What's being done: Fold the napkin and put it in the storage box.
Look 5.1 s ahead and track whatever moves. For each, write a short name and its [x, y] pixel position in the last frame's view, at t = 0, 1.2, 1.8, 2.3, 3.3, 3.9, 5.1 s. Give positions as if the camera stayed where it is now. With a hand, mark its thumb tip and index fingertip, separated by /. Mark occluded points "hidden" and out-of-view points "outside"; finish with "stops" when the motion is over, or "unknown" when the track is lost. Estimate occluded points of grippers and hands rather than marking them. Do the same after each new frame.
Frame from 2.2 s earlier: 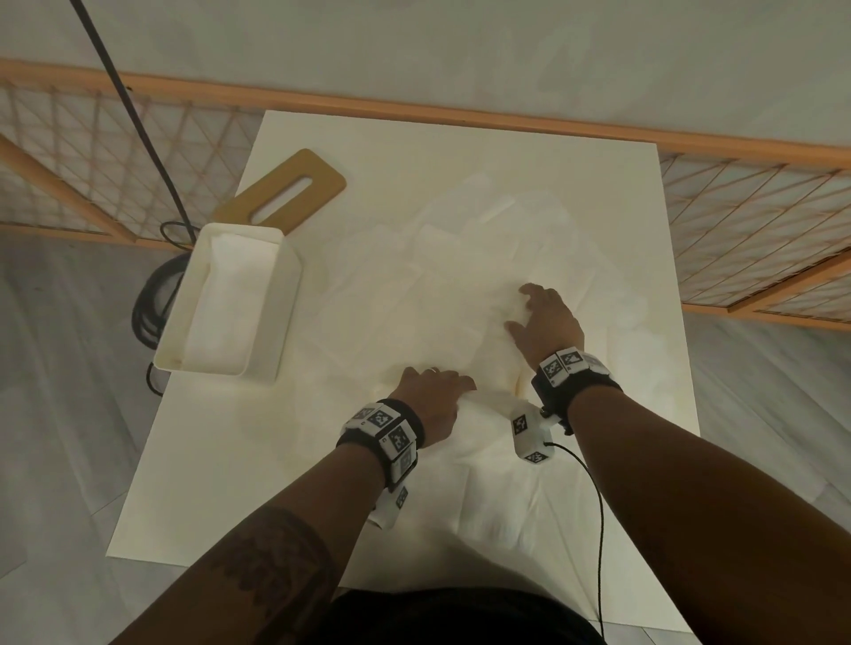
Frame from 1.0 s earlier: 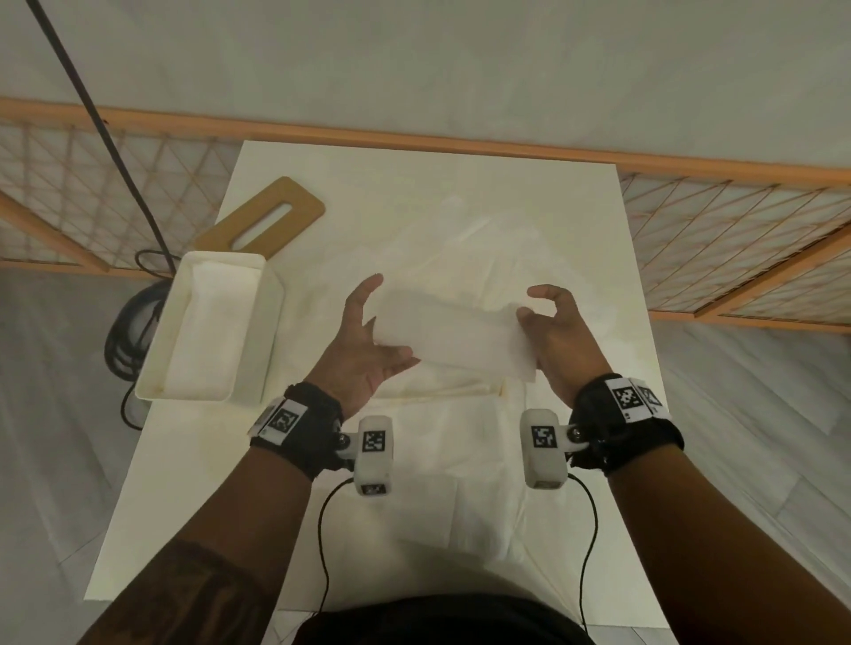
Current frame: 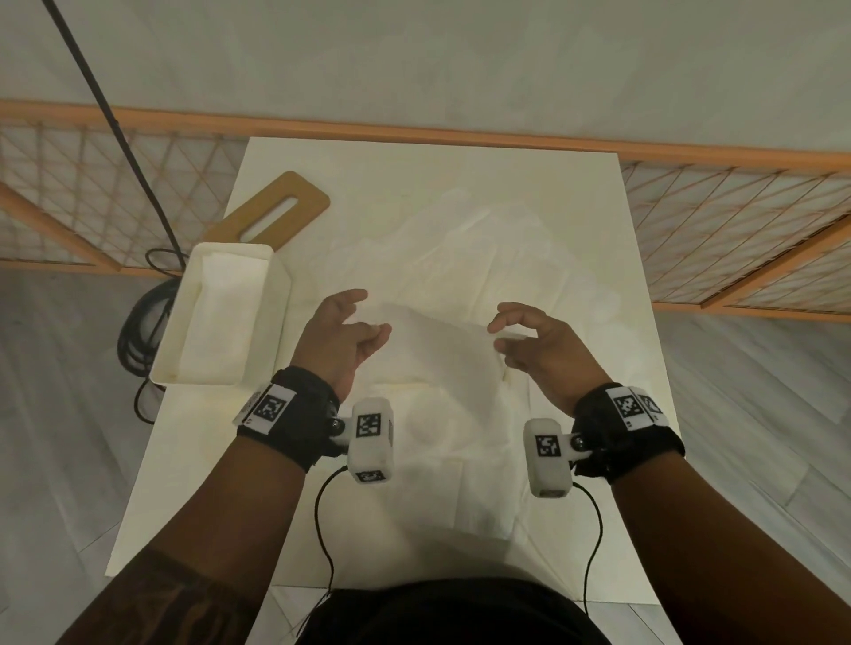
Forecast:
white paper napkin: [436, 359] [462, 375] [444, 408] [457, 414] [457, 414] hidden hidden
white paper napkin: hidden hidden hidden [521, 339] [524, 306] [452, 377] [449, 393]
left hand: [374, 328]/[367, 295] [431, 363]/[422, 359] [395, 391]/[394, 376] [439, 405]/[437, 373] [428, 396]/[437, 373] [425, 303]/[436, 315] [388, 367]/[400, 375]
right hand: [494, 346]/[492, 334] [490, 337]/[499, 332] [484, 389]/[503, 378] [491, 346]/[500, 346] [532, 284]/[530, 275] [474, 314]/[452, 306] [521, 341]/[492, 366]

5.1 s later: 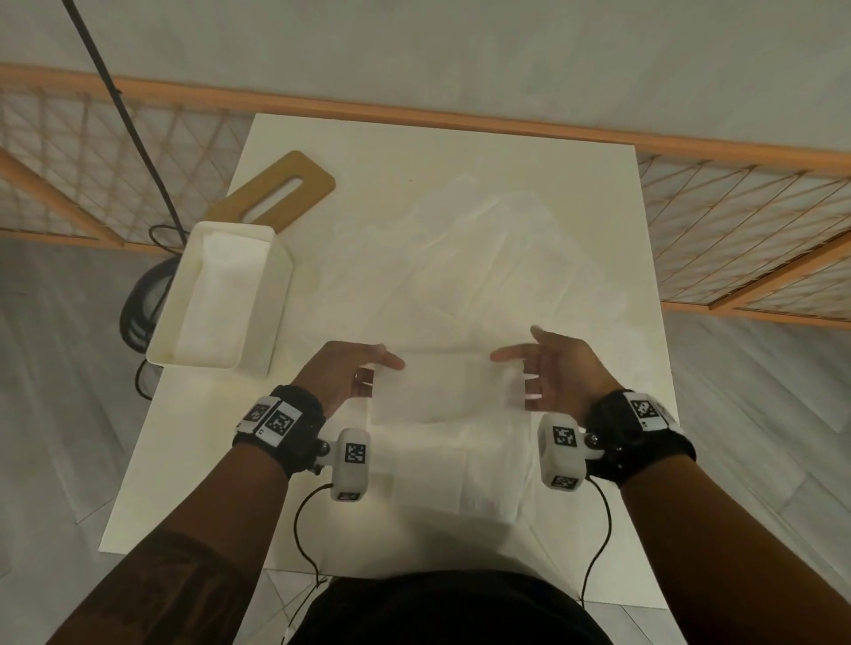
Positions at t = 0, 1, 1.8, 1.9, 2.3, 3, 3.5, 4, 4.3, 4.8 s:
white paper napkin: [448, 387] [461, 405] [442, 362] [448, 371] [445, 365] [332, 326] [216, 281] [197, 274] [216, 279] [219, 296]
left hand: [387, 358]/[399, 366] [451, 398]/[451, 356] [430, 340]/[432, 329] [451, 352]/[442, 336] [445, 378]/[428, 334] [318, 342]/[289, 278] [189, 329]/[201, 310] [214, 329]/[205, 316] [245, 340]/[219, 318] [294, 317]/[300, 299]
right hand: [524, 337]/[494, 361] [483, 382]/[482, 369] [518, 297]/[462, 318] [487, 300]/[442, 324] [448, 328]/[464, 333] [377, 325]/[349, 306] [225, 301]/[226, 266] [202, 302]/[207, 250] [245, 335]/[234, 263] [383, 302]/[416, 280]

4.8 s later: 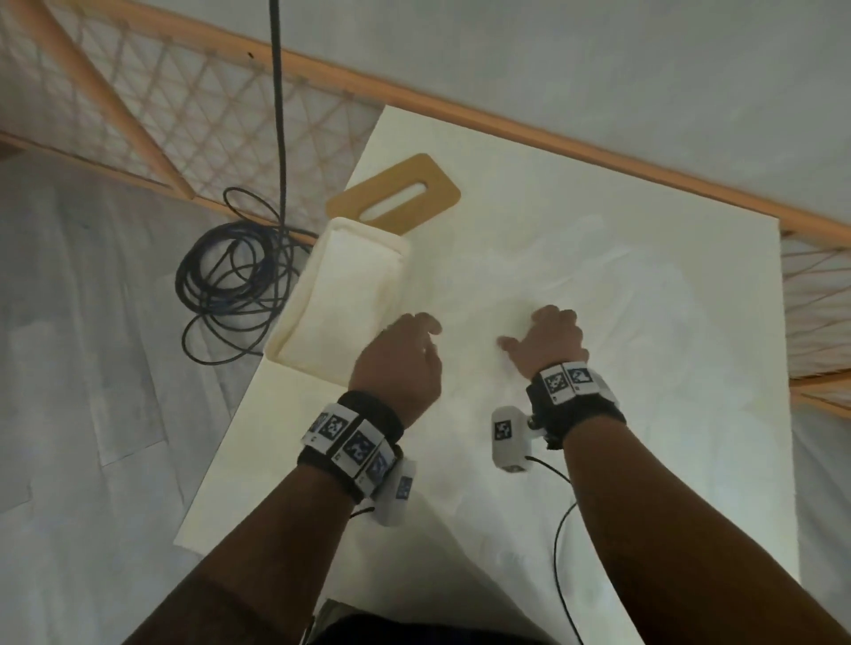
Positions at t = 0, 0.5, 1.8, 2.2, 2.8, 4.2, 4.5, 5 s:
white paper napkin: hidden [559, 356] [609, 471] [595, 491] [591, 485] [622, 501] [622, 501] hidden
white paper napkin: hidden hidden hidden hidden [605, 384] [592, 374] [594, 420] [604, 432]
left hand: [432, 349]/[438, 329] [497, 404]/[490, 381] [518, 436]/[521, 428] [493, 462]/[524, 466] [505, 459]/[515, 456] [607, 366]/[581, 360] [551, 369]/[562, 367] [542, 380]/[549, 395]
right hand: [501, 339]/[536, 321] [559, 368]/[564, 362] [639, 457]/[621, 429] [640, 484]/[630, 474] [637, 419]/[641, 427] [594, 371]/[579, 358] [625, 385]/[605, 365] [642, 423]/[627, 414]

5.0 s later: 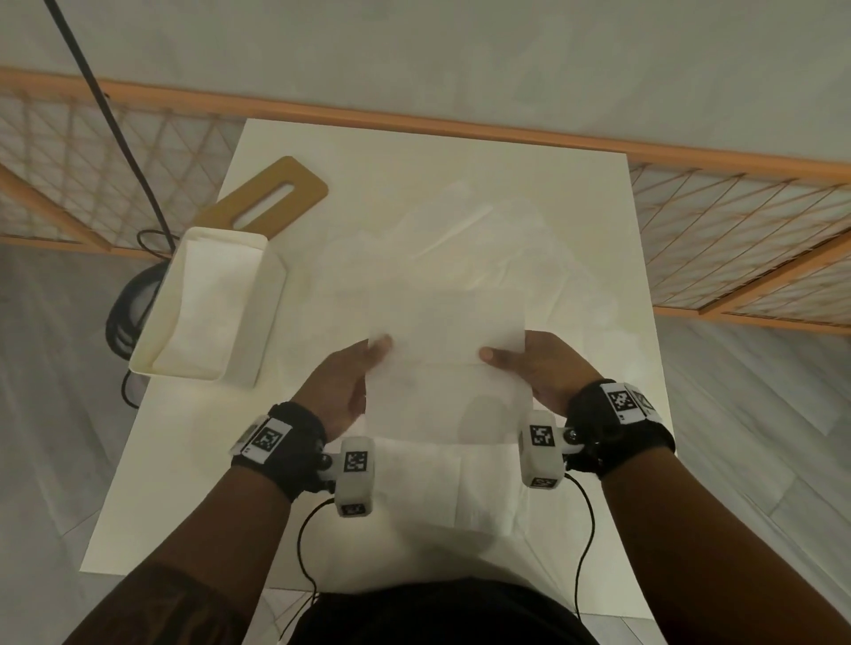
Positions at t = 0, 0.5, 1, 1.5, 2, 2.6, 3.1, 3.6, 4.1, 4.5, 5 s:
white paper napkin: [445, 366] [455, 418] [461, 414] [459, 403] [466, 413] [466, 419] [463, 415] [499, 416] [499, 416] hidden hidden
white paper napkin: hidden hidden hidden hidden hidden hidden [481, 326] [491, 302] [456, 345] [463, 360] [480, 396]
left hand: [383, 332]/[403, 347] [381, 408]/[407, 405] [403, 423]/[410, 386] [414, 402]/[398, 387] [406, 390]/[403, 390] [403, 400]/[401, 396] [404, 395]/[402, 390] [502, 360]/[469, 301] [410, 346]/[426, 329] [392, 365]/[402, 356] [391, 374]/[414, 376]
right hand: [485, 352]/[479, 349] [534, 390]/[508, 388] [509, 402]/[496, 373] [502, 389]/[507, 383] [508, 385]/[507, 396] [519, 357]/[532, 373] [511, 340]/[507, 330] [475, 299]/[470, 291] [488, 333]/[474, 350] [509, 357]/[499, 346] [536, 355]/[506, 378]

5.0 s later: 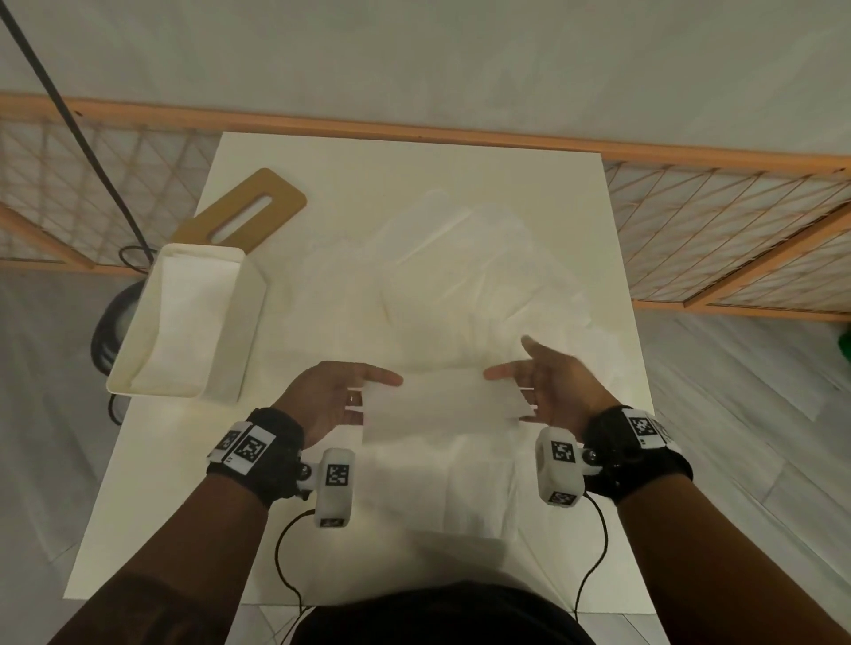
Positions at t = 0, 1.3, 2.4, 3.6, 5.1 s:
white paper napkin: [441, 404] [456, 421] [455, 433] [455, 433] hidden
white paper napkin: hidden [537, 356] [540, 334] [422, 366] [451, 424]
left hand: [371, 382]/[396, 383] [391, 407]/[400, 397] [452, 390]/[431, 352] [373, 342]/[375, 357] [395, 420]/[401, 417]
right hand: [516, 356]/[488, 381] [497, 398]/[502, 391] [575, 316]/[568, 316] [468, 347]/[457, 334] [500, 401]/[502, 383]

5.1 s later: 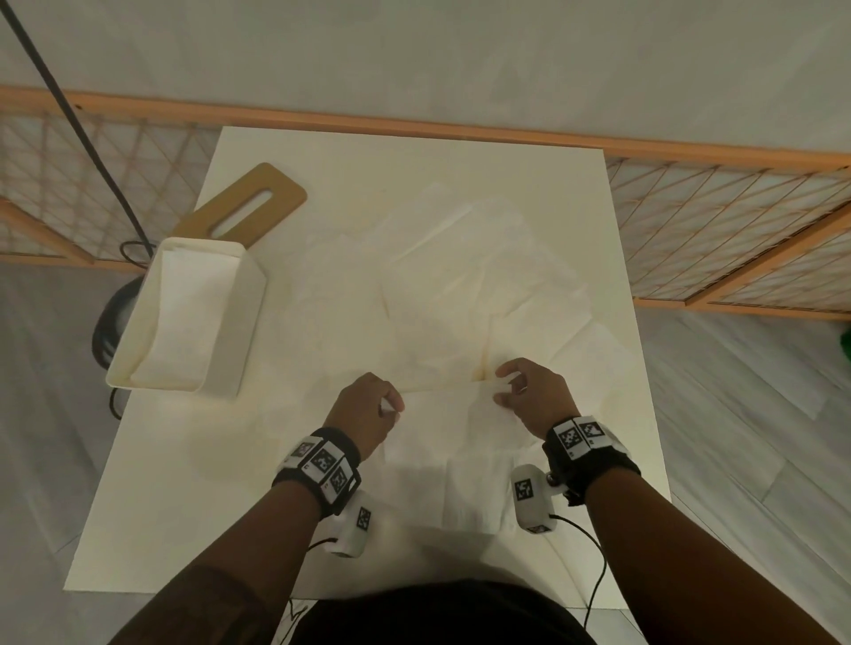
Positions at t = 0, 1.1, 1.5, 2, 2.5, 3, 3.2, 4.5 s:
white paper napkin with a yellow stain: [485, 339] [517, 320] [463, 298] [445, 340] [435, 355] [437, 359] [444, 354] [453, 415]
left hand: [394, 415]/[399, 413] [393, 411]/[416, 381] [469, 352]/[427, 251] [412, 319]/[409, 312] [400, 335]/[397, 325] [384, 355]/[395, 344] [382, 354]/[395, 349] [395, 413]/[393, 406]
right hand: [500, 397]/[501, 379] [580, 297]/[585, 303] [480, 308]/[473, 308] [514, 298]/[471, 329] [489, 351]/[480, 339] [497, 355]/[486, 342] [507, 352]/[492, 350] [502, 406]/[507, 400]

